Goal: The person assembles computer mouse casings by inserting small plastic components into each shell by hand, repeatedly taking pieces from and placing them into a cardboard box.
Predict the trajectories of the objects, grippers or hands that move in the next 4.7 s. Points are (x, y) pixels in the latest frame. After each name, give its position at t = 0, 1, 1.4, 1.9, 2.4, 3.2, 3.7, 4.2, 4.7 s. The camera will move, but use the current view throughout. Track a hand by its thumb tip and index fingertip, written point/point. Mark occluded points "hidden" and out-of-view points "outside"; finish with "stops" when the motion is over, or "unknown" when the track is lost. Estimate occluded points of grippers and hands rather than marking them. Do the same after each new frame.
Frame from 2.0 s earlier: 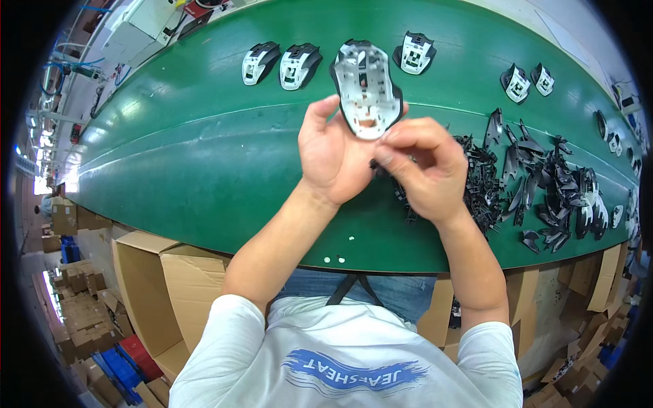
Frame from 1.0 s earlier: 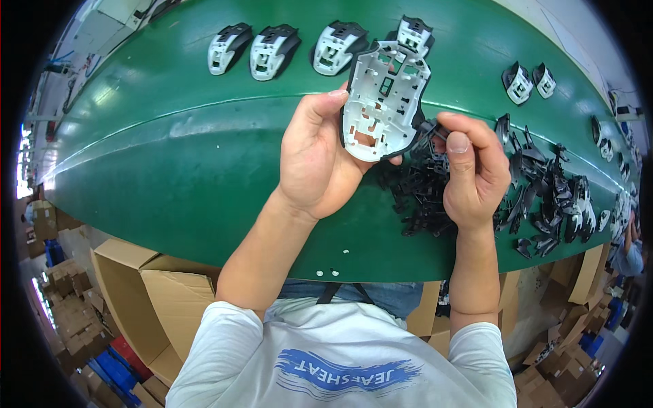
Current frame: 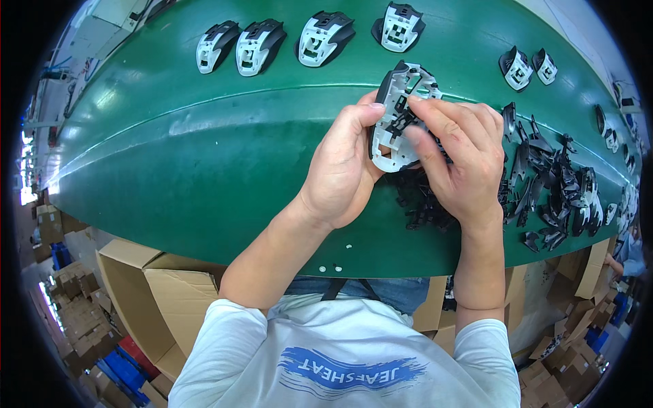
white and black mouse shell: (403, 115) (404, 121) (417, 130) (409, 116) (410, 121) (386, 153) (130, 287) (212, 345) hidden
small black plastic insert: (402, 116) (404, 115) (412, 127) (406, 116) (406, 122) (384, 152) (129, 286) hidden hidden
left hand: (368, 104)/(409, 91) (402, 135)/(408, 105) (402, 146)/(414, 108) (392, 130)/(393, 91) (390, 136)/(392, 98) (336, 119)/(388, 103) (116, 294)/(111, 275) (209, 341)/(199, 337) (196, 327)/(197, 322)
right hand: (415, 128)/(415, 107) (421, 128)/(429, 110) (425, 135)/(428, 96) (411, 138)/(448, 70) (413, 138)/(424, 76) (417, 172)/(411, 80) (393, 143)/(382, 112) (394, 123)/(387, 111) (388, 143)/(388, 131)

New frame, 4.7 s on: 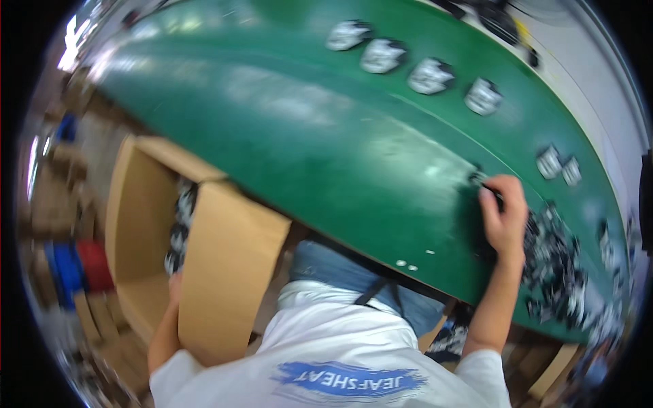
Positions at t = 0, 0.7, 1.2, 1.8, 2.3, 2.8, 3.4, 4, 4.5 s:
white and black mouse shell: (431, 76) (417, 69) (434, 144) (458, 192) (466, 198) (461, 193) (460, 198) (466, 198) (469, 186)
small black plastic insert: hidden (491, 195) (496, 197) (489, 206) (487, 204) (482, 197) (477, 200) (481, 200) (486, 189)
left hand: (189, 273)/(190, 269) (425, 78)/(423, 46) (435, 123)/(461, 133) (464, 170)/(488, 179) (473, 178)/(494, 182) (472, 210)/(477, 177) (468, 209)/(475, 177) (472, 213)/(480, 186) (477, 200)/(480, 174)
right hand: (486, 191)/(490, 184) (497, 202)/(498, 192) (501, 206)/(501, 197) (498, 207)/(505, 199) (499, 204)/(505, 199) (499, 212)/(506, 203) (490, 208)/(502, 195) (490, 205)/(505, 187) (484, 207)/(516, 176)

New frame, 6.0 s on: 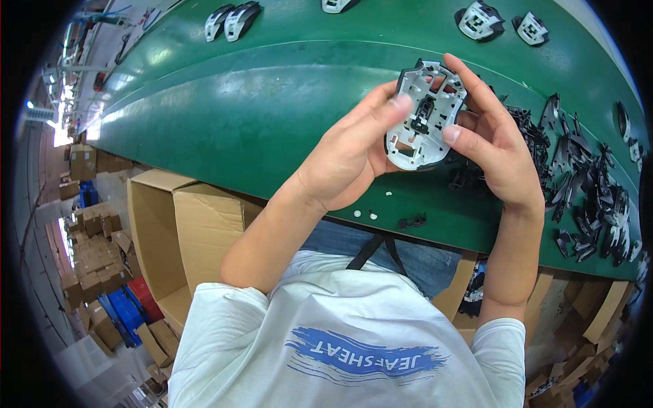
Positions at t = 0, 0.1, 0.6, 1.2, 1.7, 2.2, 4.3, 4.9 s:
white and black mouse shell: (423, 114) (413, 123) (140, 203) hidden hidden hidden hidden hidden
white and black mouse shell: (241, 20) (241, 20) (241, 20) (241, 20) (241, 20) (228, 24) (448, 113) (448, 104)
small black plastic insert: (422, 114) (412, 122) (139, 203) hidden hidden hidden hidden hidden
small black plastic insert: (412, 221) (412, 221) hidden hidden hidden hidden (454, 108) (451, 97)
left hand: (403, 104)/(421, 85) (372, 92)/(419, 93) (125, 212)/(131, 196) (223, 289)/(219, 289) (149, 139)/(148, 132) (239, 26)/(213, 19) (453, 115)/(461, 83) (446, 112)/(456, 76)
right hand: (449, 134)/(443, 65) (437, 147)/(434, 73) (417, 212)/(407, 203) (399, 162)/(401, 153) (437, 155)/(434, 141) (435, 148)/(424, 136) (478, 113)/(474, 97) (470, 110)/(469, 92)

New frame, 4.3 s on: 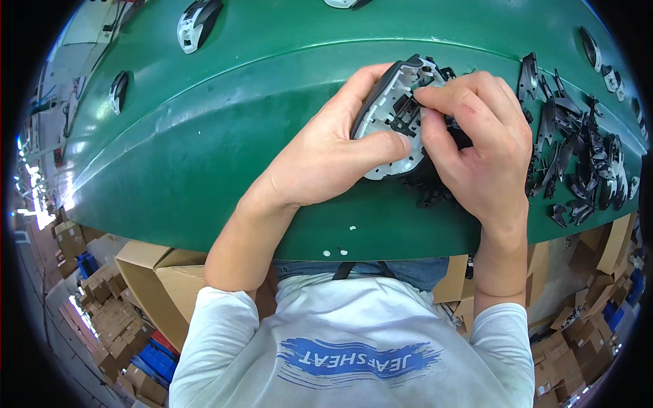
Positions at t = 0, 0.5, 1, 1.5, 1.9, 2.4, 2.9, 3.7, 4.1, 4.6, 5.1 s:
white and black mouse shell: (400, 117) (398, 105) (405, 105) (396, 101) (397, 101) (399, 92) (403, 96) (398, 102) (404, 110) (404, 103) (425, 96)
small black plastic insert: (406, 114) (398, 103) (413, 110) (395, 106) (389, 103) (396, 94) (398, 97) (396, 98) (402, 107) (397, 102) (416, 92)
left hand: (406, 135)/(409, 75) (396, 127)/(401, 68) (402, 132)/(404, 66) (391, 124)/(395, 65) (392, 125)/(398, 67) (395, 126)/(389, 57) (396, 128)/(394, 54) (383, 119)/(388, 66) (389, 128)/(390, 59) (381, 124)/(371, 43) (405, 120)/(395, 34)
right hand: (439, 112)/(430, 96) (427, 112)/(422, 94) (441, 111)/(437, 95) (423, 111)/(421, 99) (424, 110)/(420, 97) (422, 121)/(420, 105) (431, 112)/(421, 95) (420, 114)/(430, 45) (424, 130)/(418, 37) (403, 112)/(405, 27) (431, 113)/(436, 27)

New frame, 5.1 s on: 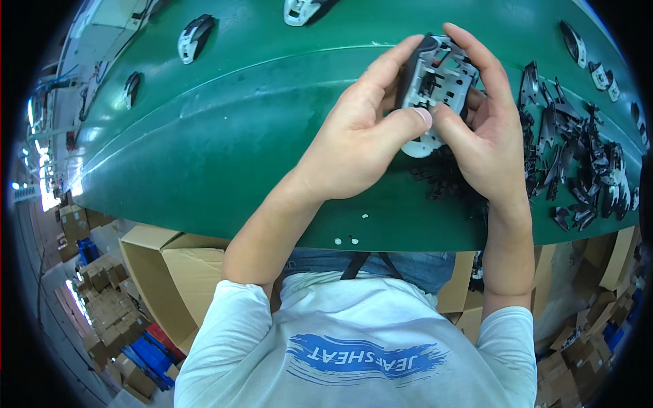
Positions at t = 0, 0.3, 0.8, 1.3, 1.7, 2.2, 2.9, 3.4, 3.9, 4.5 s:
white and black mouse shell: (435, 95) (409, 124) (134, 217) (212, 319) hidden hidden hidden hidden hidden hidden
white and black mouse shell: (132, 90) (132, 90) (132, 90) (132, 90) (132, 90) (132, 90) (108, 106) (135, 63) (392, 54) (425, 92)
small black plastic insert: (426, 89) (402, 123) (132, 219) hidden hidden hidden hidden hidden hidden hidden
small black plastic insert: hidden hidden hidden hidden hidden (395, 124) (416, 139) (411, 109) (449, 76) (424, 93)
left hand: (417, 110)/(410, 39) (369, 110)/(397, 78) (122, 241)/(118, 203) (214, 317)/(205, 314) (219, 310)/(207, 304) (139, 153)/(131, 139) (124, 96)/(119, 94) (131, 72)/(128, 67) (331, 25)/(394, 16) (384, 64)/(428, 57)
right hand: (440, 109)/(444, 34) (425, 136)/(419, 51) (410, 122)/(401, 63) (424, 96)/(420, 76) (412, 98)/(397, 76) (411, 128)/(397, 111) (397, 155)/(396, 123) (411, 119)/(416, 93) (454, 92)/(455, 70) (430, 93)/(445, 82)

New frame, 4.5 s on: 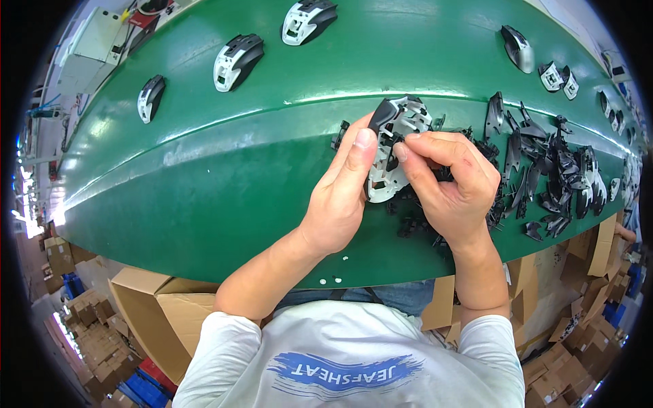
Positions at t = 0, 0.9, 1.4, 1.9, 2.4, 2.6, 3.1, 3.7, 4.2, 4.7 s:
white and black mouse shell: (396, 148) (394, 146) (391, 147) (389, 146) (398, 149) (398, 149) (400, 165) (409, 159) (398, 145) (406, 149)
left hand: (358, 129)/(398, 112) (393, 174)/(392, 120) (391, 173)/(389, 124) (390, 166)/(389, 121) (395, 169)/(397, 124) (394, 170)/(399, 124) (391, 161)/(393, 141) (390, 174)/(397, 133) (381, 159)/(381, 114) (387, 161)/(389, 117)
right hand: (400, 149)/(414, 140) (407, 158)/(405, 142) (412, 158)/(411, 139) (410, 155)/(404, 134) (414, 149)/(421, 121) (411, 153)/(427, 114) (411, 164)/(407, 120) (423, 156)/(414, 114) (404, 164)/(422, 89) (411, 164)/(416, 95)

